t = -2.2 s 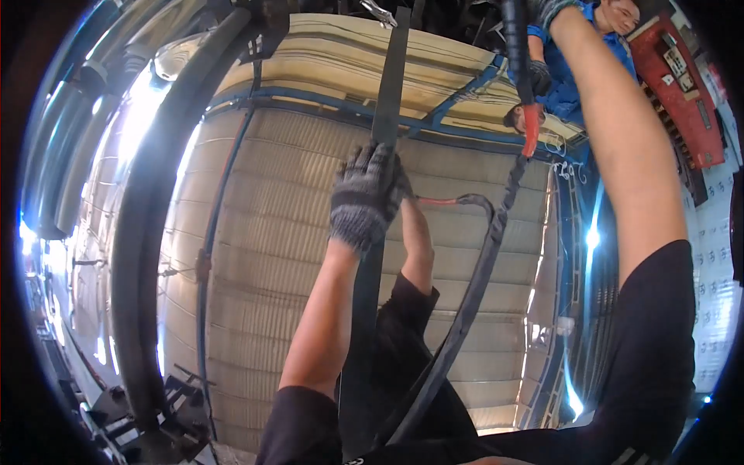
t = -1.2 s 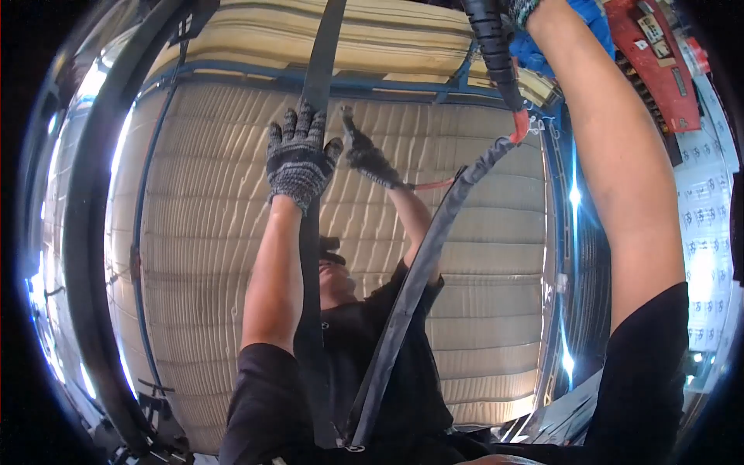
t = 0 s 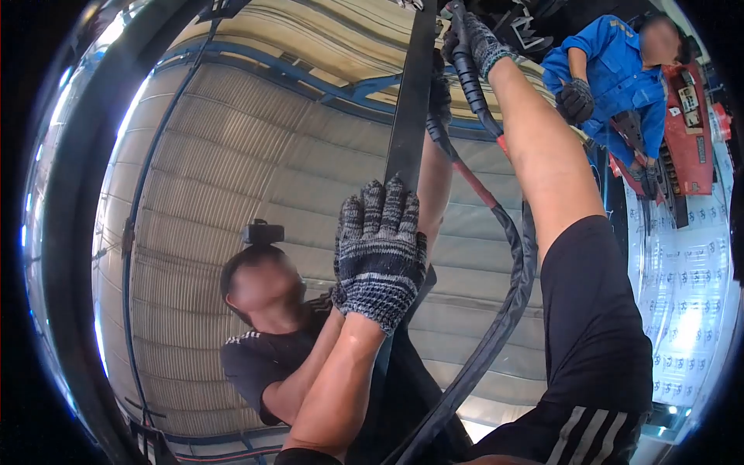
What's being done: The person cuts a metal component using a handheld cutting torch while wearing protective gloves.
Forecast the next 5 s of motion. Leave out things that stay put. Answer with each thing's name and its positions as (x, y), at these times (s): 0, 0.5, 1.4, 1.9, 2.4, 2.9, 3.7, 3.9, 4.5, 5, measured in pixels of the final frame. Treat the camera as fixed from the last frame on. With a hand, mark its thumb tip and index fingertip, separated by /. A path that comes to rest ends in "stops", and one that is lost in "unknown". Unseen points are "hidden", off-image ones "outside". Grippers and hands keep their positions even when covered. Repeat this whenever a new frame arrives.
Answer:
black cutting torch with hose: (465, 64) (456, 64) (453, 66) (455, 69) (457, 72) (456, 82) (453, 106) (453, 111) (452, 132) (454, 147)
right hand: (449, 7)/(452, 26) (447, 0)/(440, 18) (437, 9)/(436, 26) (434, 16)/(438, 29) (437, 30)/(439, 37) (445, 19)/(439, 39) (450, 38)/(438, 60) (449, 41)/(435, 66) (458, 60)/(441, 88) (463, 81)/(449, 106)

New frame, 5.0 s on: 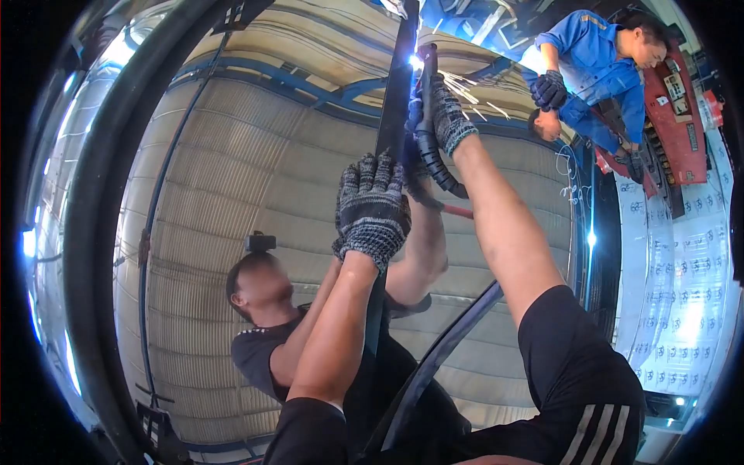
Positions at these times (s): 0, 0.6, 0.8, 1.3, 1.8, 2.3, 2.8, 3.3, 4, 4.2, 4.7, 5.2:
black cutting torch with hose: (427, 116) (470, 99) (483, 84) (516, 69) (548, 63) (557, 78) (559, 83) (571, 102) (568, 119) (591, 132) (612, 156) (606, 172)
left hand: (399, 199)/(396, 165) (458, 223)/(444, 166) (470, 211)/(454, 150) (504, 200)/(485, 136) (550, 184)/(531, 121) (550, 200)/(535, 138) (557, 202)/(542, 155) (547, 202)/(534, 160) (570, 193)/(555, 154) (571, 198)/(556, 163) (562, 260)/(561, 205) (584, 294)/(579, 247)
right hand: (429, 71)/(421, 88) (475, 54)/(461, 69) (487, 35)/(471, 53) (518, 25)/(505, 42) (552, 22)/(537, 36) (561, 38)/(545, 57) (557, 48)/(541, 68) (573, 61)/(557, 85) (570, 84)/(557, 107) (597, 88)/(579, 109) (623, 107)/(600, 140) (614, 125)/(596, 143)

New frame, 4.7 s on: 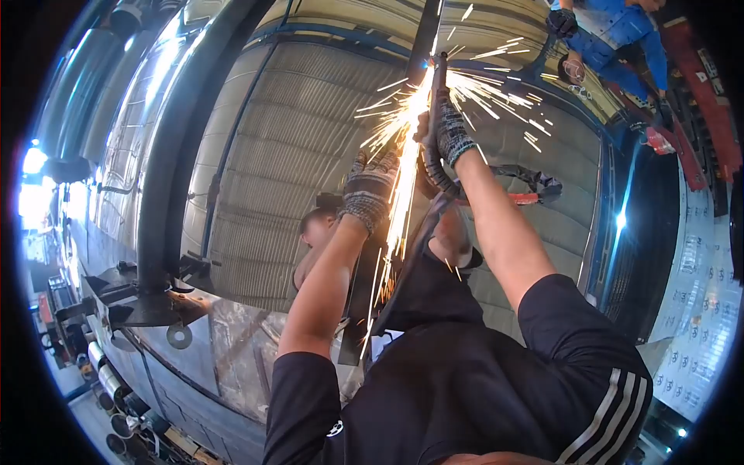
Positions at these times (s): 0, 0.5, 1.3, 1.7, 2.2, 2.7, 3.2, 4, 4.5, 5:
black cutting torch with hose: (435, 120) (423, 130) (421, 150) (420, 158) (413, 182) (424, 193) (410, 221) (407, 241) (403, 256) (396, 264)
left hand: (392, 177)/(396, 150) (387, 190)/(388, 168) unknown
right hand: (446, 86)/(425, 112) (426, 102)/(415, 115) (429, 118)/(414, 132) (429, 124)/(413, 139) (422, 150)/(407, 168) (430, 164)/(414, 181) (417, 191)/(403, 206) (413, 215)/(399, 231) (411, 229)/(395, 240) (406, 239)/(389, 255)

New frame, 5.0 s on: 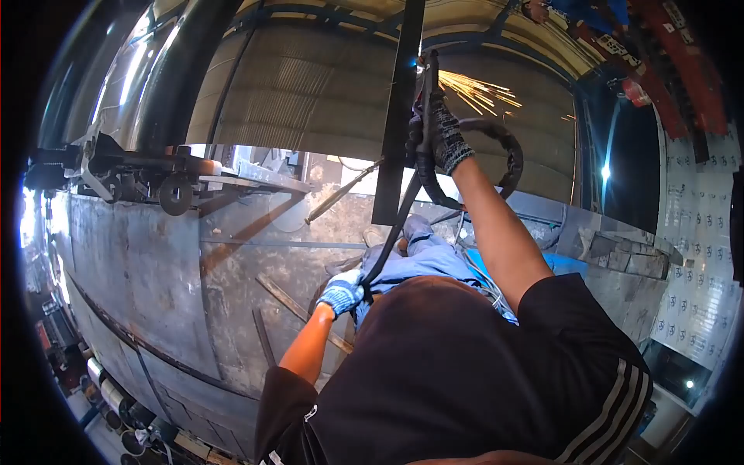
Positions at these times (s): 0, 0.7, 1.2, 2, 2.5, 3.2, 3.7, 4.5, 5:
black cutting torch with hose: (428, 119) (423, 144) (421, 158) (425, 179) (418, 192) (418, 207) (416, 220) (470, 257) (278, 360)
left hand: (361, 285)/(362, 280) (351, 293)/(345, 284) (348, 208)/(357, 198) (357, 165)/(374, 164) (336, 162)/(359, 168) (336, 159)/(356, 174) (336, 149)/(360, 161) (362, 214)/(368, 194) (322, 352)/(333, 338)
right hand: (437, 90)/(420, 112) (431, 114)/(417, 132) (431, 131)/(411, 149) (433, 154)/(412, 173) (430, 168)/(404, 180) (425, 190)/(402, 194) (427, 207)/(401, 212) (464, 264)/(433, 276) (332, 299)/(310, 289)

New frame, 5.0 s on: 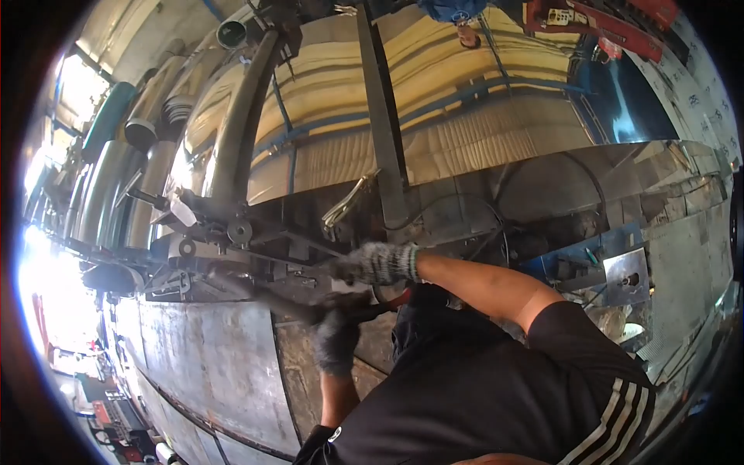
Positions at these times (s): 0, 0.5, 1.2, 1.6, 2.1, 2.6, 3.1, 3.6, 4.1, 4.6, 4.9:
black cutting torch with hose: (296, 307) (112, 325) (117, 286) (175, 275) (159, 233) (192, 176) stops
mirror-finish metal sheet piece: (517, 93) (517, 93) (517, 93) (517, 93) (517, 93) (499, 105) (492, 61) (532, 52) (589, 70) (580, 92) (584, 82)
left hand: (336, 308)/(348, 301) (119, 299)/(115, 290) (123, 232)/(123, 234) (168, 243)/(170, 236) (167, 244)/(165, 238) (415, 151)/(410, 142) (419, 141)/(411, 121) (450, 25)/(439, 16) (506, 95)/(502, 87) (491, 141)/(485, 128) (409, 158)/(395, 143)
right hand: (354, 282)/(335, 274) (331, 278)/(318, 276) (191, 253)/(192, 252) (230, 269)/(232, 255) (435, 176)/(434, 168) (483, 160)/(474, 169) (471, 154)/(475, 138) (558, 90)/(561, 87) (626, 122)/(624, 104) (655, 162)/(660, 158) (637, 112)/(637, 115)

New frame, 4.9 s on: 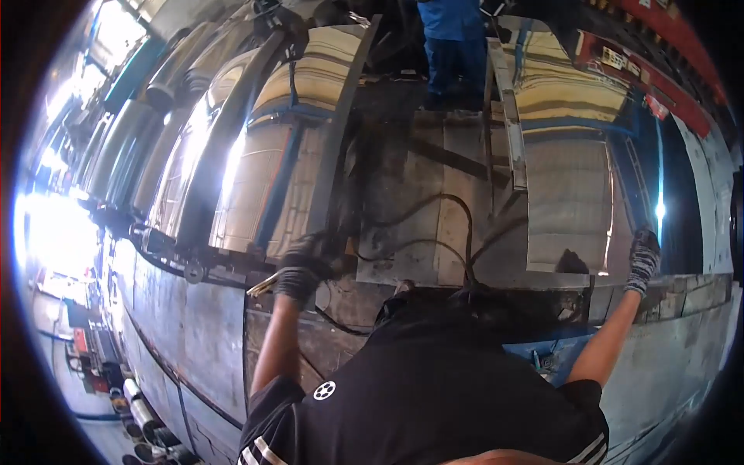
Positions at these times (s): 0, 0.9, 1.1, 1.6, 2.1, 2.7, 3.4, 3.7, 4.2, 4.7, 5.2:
mirror-finish metal sheet piece: (599, 169) (592, 150) stops
silver locking pliers: (266, 285) (274, 292) (287, 294) (255, 310) (338, 225) (474, 333) (510, 401) (485, 390) hidden hidden hidden
left hand: (330, 256)/(324, 236) (268, 298)/(267, 297) (277, 304)/(277, 302) (268, 320)/(266, 317) (334, 269)/(342, 249) (404, 303)/(417, 304) (400, 323)/(409, 311) (392, 339)/(397, 323) (294, 322)/(291, 312) (211, 299)/(212, 295) (179, 244)/(179, 232)
right hand: (642, 233)/(642, 234) (510, 231)/(515, 234) (495, 247)/(499, 238) (432, 273)/(430, 264) (371, 264)/(374, 246) (472, 335)/(464, 325) (509, 396)/(511, 401) (475, 386)/(479, 384) (468, 366)/(469, 361) (462, 349)/(463, 343) (423, 347)/(426, 341)

